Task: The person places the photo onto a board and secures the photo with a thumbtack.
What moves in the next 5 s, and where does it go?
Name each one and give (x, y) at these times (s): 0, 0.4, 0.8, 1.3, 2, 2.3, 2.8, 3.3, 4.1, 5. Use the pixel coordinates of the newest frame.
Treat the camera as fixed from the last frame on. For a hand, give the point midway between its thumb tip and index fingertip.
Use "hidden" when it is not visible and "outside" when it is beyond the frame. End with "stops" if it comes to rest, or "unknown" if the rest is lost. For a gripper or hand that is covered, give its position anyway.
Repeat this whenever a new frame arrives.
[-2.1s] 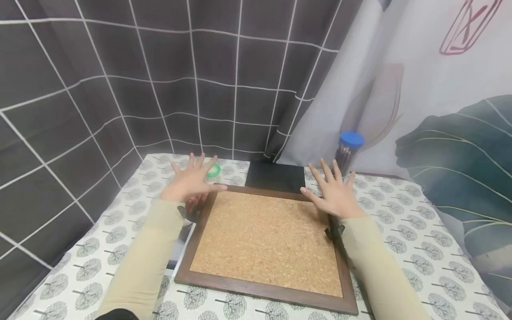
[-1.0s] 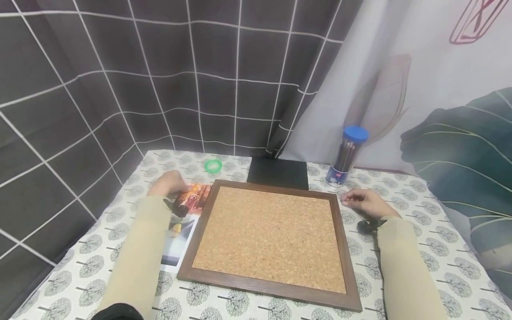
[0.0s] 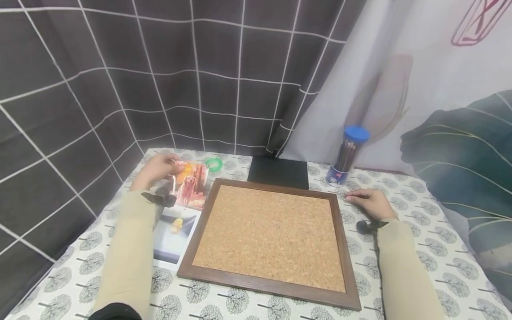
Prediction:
orange autumn dog photo: (190, 185) (190, 172) (192, 167) (229, 186) (234, 208) stops
small clear thumbtack: (346, 196) (344, 196) (346, 198) (349, 194) (307, 181) (274, 179) (238, 189) stops
left hand: (184, 165) (182, 151) (185, 146) (222, 165) (232, 189) (233, 192) stops
right hand: (351, 197) (349, 198) (351, 199) (355, 194) (313, 183) (277, 180) (242, 189) (243, 192) stops

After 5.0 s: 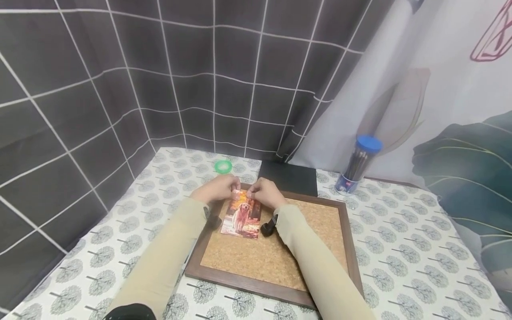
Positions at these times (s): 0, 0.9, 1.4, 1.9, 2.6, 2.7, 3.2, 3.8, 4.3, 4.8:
orange autumn dog photo: (242, 213) (243, 214) (244, 214) (244, 216) (245, 216) (245, 217) (258, 224) stops
left hand: (241, 196) (242, 196) (242, 197) (242, 196) (242, 197) (241, 196) (237, 186) (190, 215) (192, 222) (192, 221)

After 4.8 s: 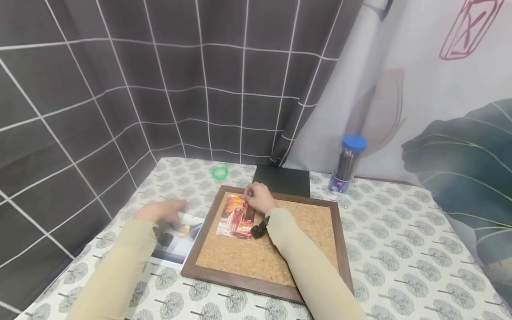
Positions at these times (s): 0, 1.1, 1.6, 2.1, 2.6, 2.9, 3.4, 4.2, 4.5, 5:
white-bordered yellow duck photo: (178, 240) (176, 235) (176, 228) (173, 213) (207, 200) (244, 196) (274, 213) (275, 218) (275, 222) (275, 222)
left hand: (189, 224) (184, 216) (181, 209) (174, 194) (203, 182) (238, 179) (270, 198) (275, 203) stops
right hand: (247, 198) (244, 194) (275, 188) (339, 189) (348, 203) (347, 206) (348, 206) (349, 202) (347, 202) (343, 203)

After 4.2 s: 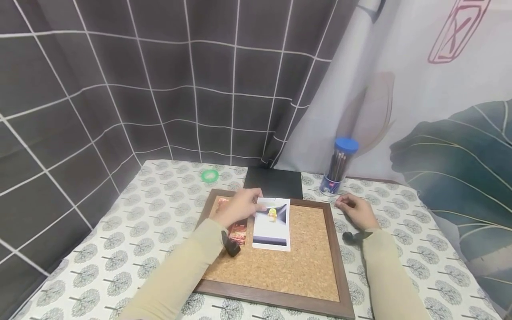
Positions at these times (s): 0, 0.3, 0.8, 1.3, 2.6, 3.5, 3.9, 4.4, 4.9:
small clear thumbtack: (337, 204) (334, 202) (332, 203) (329, 198) (273, 208) stops
right hand: (341, 203) (339, 203) (336, 204) (332, 198) (276, 208) stops

